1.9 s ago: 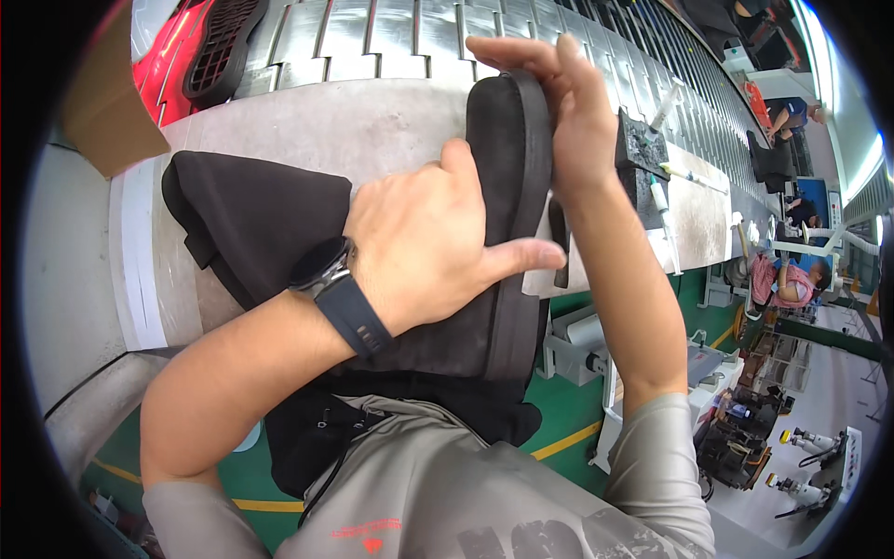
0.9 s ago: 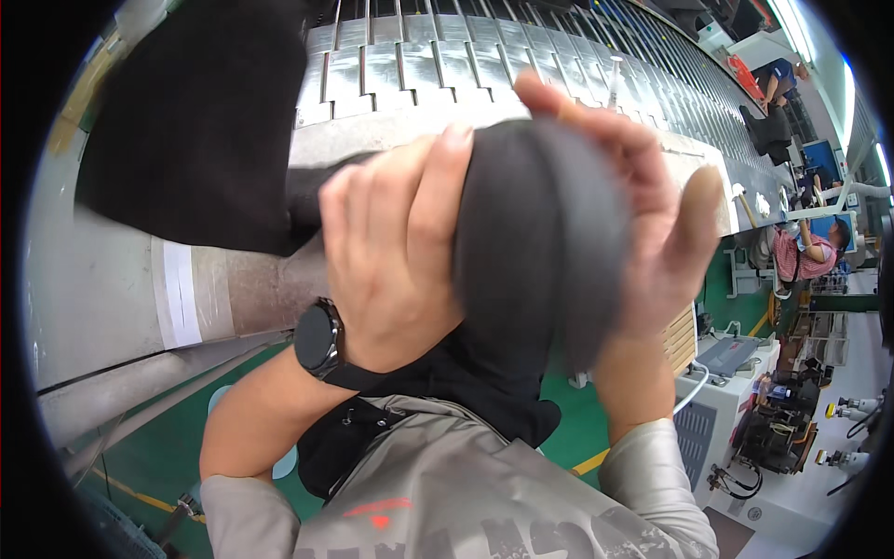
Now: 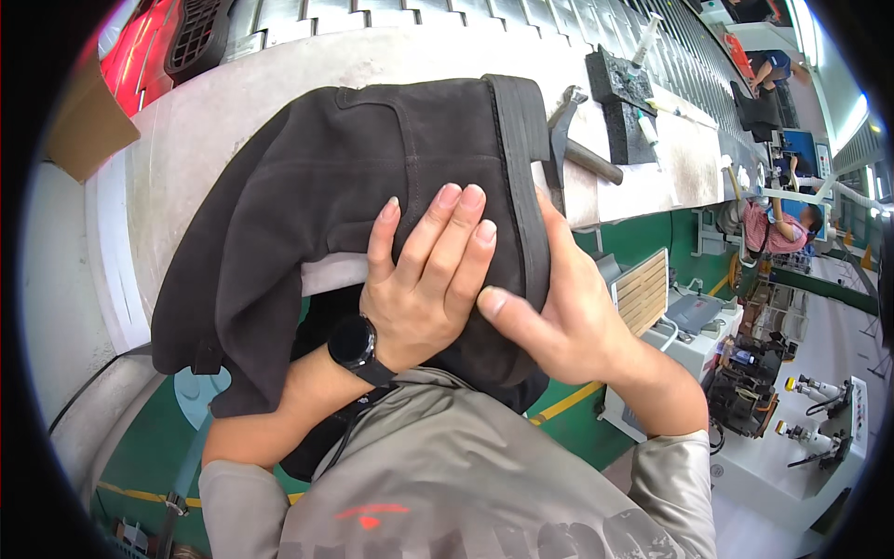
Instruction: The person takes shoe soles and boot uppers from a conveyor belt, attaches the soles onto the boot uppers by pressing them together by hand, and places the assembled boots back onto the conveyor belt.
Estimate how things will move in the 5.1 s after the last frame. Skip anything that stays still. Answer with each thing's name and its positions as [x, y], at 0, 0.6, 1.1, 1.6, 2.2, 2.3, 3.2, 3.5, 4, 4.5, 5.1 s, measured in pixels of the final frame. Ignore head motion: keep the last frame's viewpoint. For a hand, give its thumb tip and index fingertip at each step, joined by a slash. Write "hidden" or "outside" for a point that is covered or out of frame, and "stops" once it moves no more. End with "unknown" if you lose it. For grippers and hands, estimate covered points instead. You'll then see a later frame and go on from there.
black suede boot with sole: [384, 175] [381, 178] [385, 173] [381, 183] [380, 182] [379, 179] [509, 119] [542, 181] [629, 163] [666, 214] [580, 345]
left hand: [469, 255]/[486, 215] [474, 253]/[499, 212] [457, 258]/[497, 218] [477, 282]/[531, 249] [489, 287]/[525, 253] [483, 288]/[518, 247] [493, 313]/[475, 208] [553, 247]/[592, 57] [614, 265]/[676, 101] [623, 300]/[694, 170] [570, 402]/[582, 390]
right hand: [490, 294]/[534, 176] [548, 259]/[542, 183] [497, 59]/[496, 69] [622, 259]/[541, 189] [534, 267]/[545, 202] [536, 243]/[536, 197] [799, 202]/[765, 68] [775, 229]/[735, 86] [787, 192]/[749, 118] [748, 243]/[747, 185] [591, 375]/[621, 327]

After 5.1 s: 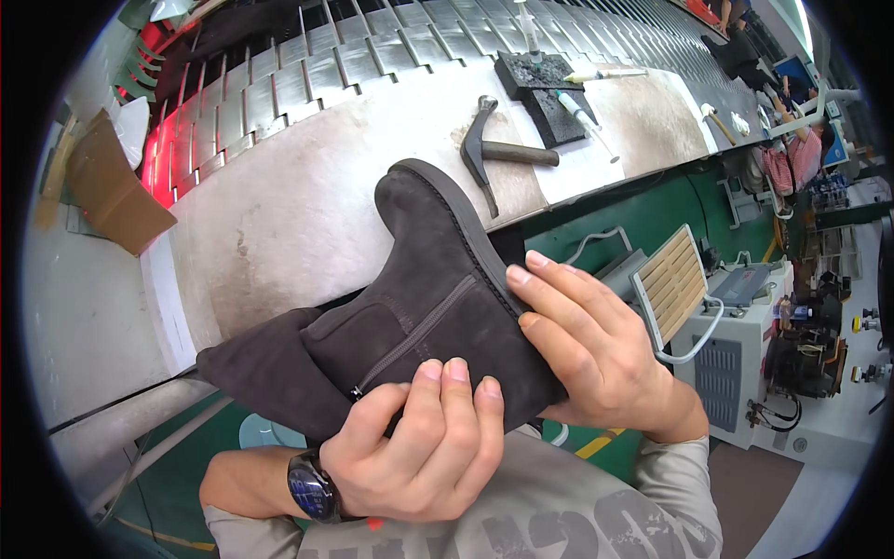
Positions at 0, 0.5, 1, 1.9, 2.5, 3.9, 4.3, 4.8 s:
black suede boot with sole: [412, 328] [376, 359] [385, 309] [361, 275] [365, 268] outside stops
left hand: [468, 399]/[479, 385] [381, 437]/[342, 384] [352, 244]/[299, 137] [297, 152]/[368, 166] [281, 134]/[339, 139] [319, 195]/[312, 183] [316, 201]/[309, 189] [315, 207]/[308, 191]
right hand: [521, 373]/[523, 312] [466, 368]/[522, 271] [430, 335]/[442, 286] [427, 349]/[432, 299] [471, 292]/[446, 272] [387, 99]/[406, 85] stops

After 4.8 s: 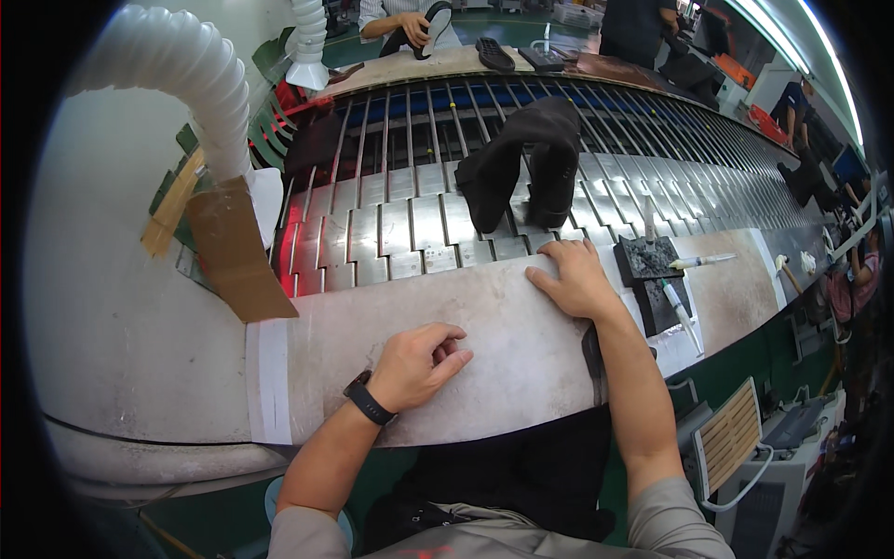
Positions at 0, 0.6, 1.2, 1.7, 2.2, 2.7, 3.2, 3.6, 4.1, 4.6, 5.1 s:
black rubber sole: hidden hidden hidden hidden hidden hidden [274, 241] [275, 209] [369, 200] [405, 345] [414, 352]
left hand: [464, 352]/[458, 334] [462, 353]/[455, 335] [456, 356]/[452, 337] [455, 356]/[449, 337] [452, 357]/[446, 337] [447, 361]/[444, 340] [426, 288]/[416, 273] [289, 228]/[261, 228] [361, 240]/[332, 213] [395, 404]/[347, 358] [382, 330]/[372, 341]
right hand: [532, 268]/[545, 249] [528, 270]/[542, 247] [526, 273]/[540, 248] [523, 273]/[536, 248] [521, 273]/[535, 247] [521, 276]/[534, 252] [529, 272]/[542, 247] [524, 278]/[536, 251] [510, 275]/[522, 247] stops

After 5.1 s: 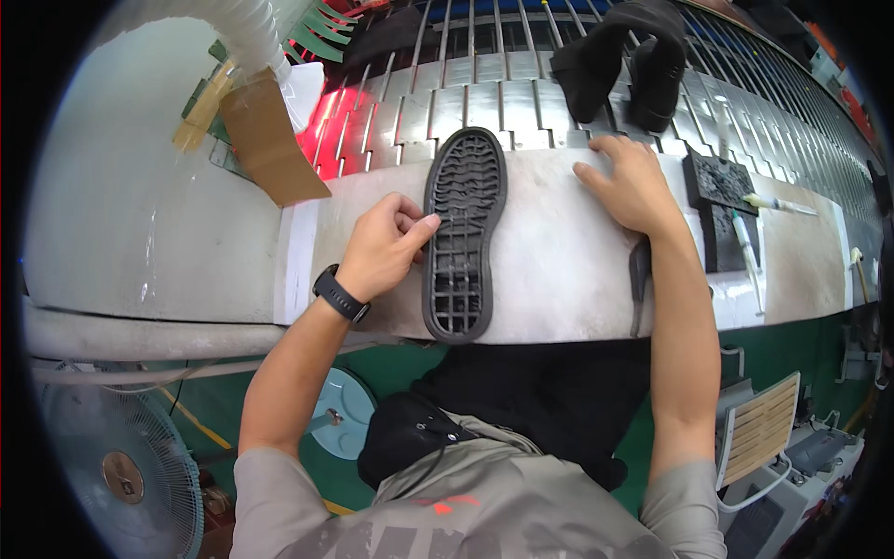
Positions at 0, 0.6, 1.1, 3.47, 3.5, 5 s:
black rubber sole: [462, 235] [450, 232] [450, 232] [450, 232] [450, 232] [475, 356]
black suede boot upper: [380, 38] [405, 40] [390, 44] [731, 437] [749, 456] [615, 395]
left hand: [431, 210]/[421, 221] [384, 16]/[376, 24] [344, 33]/[337, 29] [644, 558]/[676, 527] outside/[697, 527] [386, 322]/[472, 310]
right hand: [580, 163]/[598, 141] [593, 200]/[608, 157] [566, 186]/[586, 157] [585, 396]/[537, 364] [593, 400]/[544, 369] [617, 404]/[581, 383]

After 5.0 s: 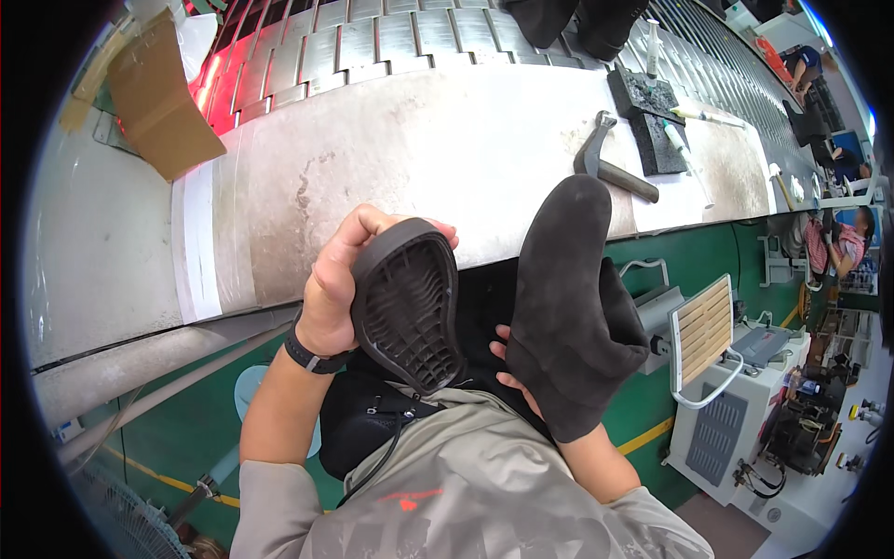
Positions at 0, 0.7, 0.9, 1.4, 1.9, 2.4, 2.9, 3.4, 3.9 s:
black rubber sole: [409, 305] [391, 303] [395, 278] [456, 273] [450, 279] [446, 280] [458, 270] [542, 38] [428, 27]
black suede boot upper: [573, 314] [541, 349] [521, 361] [498, 382] [489, 384] [484, 384] [499, 374] [527, 309] [381, 190]
left hand: [306, 269]/[405, 241] [304, 356]/[395, 189] [275, 422]/[424, 163] [434, 436]/[513, 210] [424, 436]/[506, 224] [424, 431]/[497, 229] [450, 422]/[502, 215] [526, 368]/outside [414, 135]/[322, 18]
right hand: [575, 324]/[528, 312] [536, 322]/[493, 329] [517, 339]/[471, 349] [507, 339]/[461, 353] [505, 341]/[459, 355] [504, 340]/[459, 357] [521, 330]/[476, 333] [568, 285]/[521, 242] [485, 203]/[512, 143]

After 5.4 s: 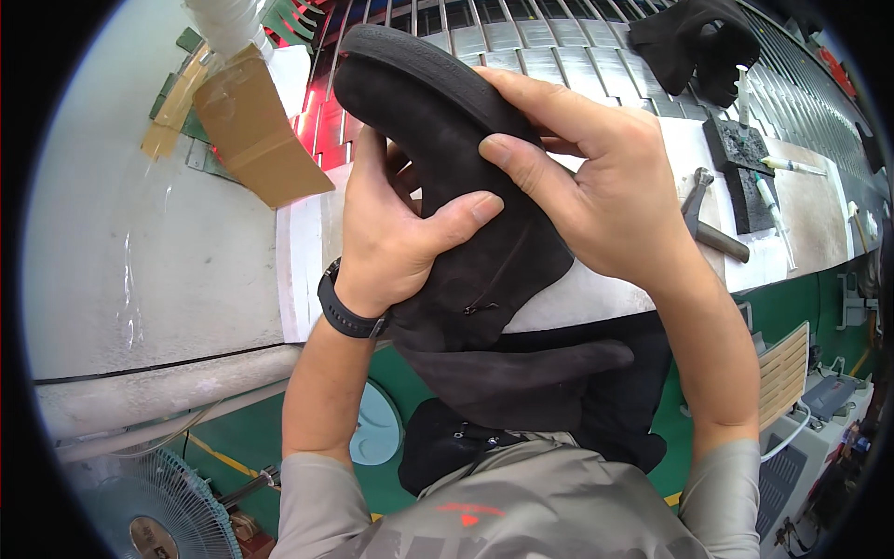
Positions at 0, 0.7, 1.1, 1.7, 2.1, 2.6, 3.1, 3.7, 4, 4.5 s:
black rubber sole: [475, 98] [496, 88] [478, 106] [488, 124] [502, 131] [530, 127] [629, 72] [605, 243] [614, 258] [614, 262]
black suede boot upper: [482, 259] [482, 263] [470, 267] [466, 272] [475, 273] [481, 270] [511, 217] [554, 311] [571, 325] [572, 321]
left hand: [496, 197]/[419, 98] [518, 213]/[433, 93] [495, 192]/[417, 101] [479, 180]/[417, 105] [488, 188]/[415, 102] [511, 201]/[427, 93] [529, 259]/[397, 68] [547, 310]/[595, 255] [570, 335]/[598, 257] [571, 330]/[600, 252]
right hand: [501, 143]/[480, 76] [476, 127]/[425, 76] [497, 137]/[455, 42] [509, 173]/[513, 134] [508, 136]/[531, 140] [507, 106]/[498, 91] [776, 202]/[600, 107] [661, 344]/[648, 317] [636, 343]/[646, 330] [622, 362]/[661, 352]

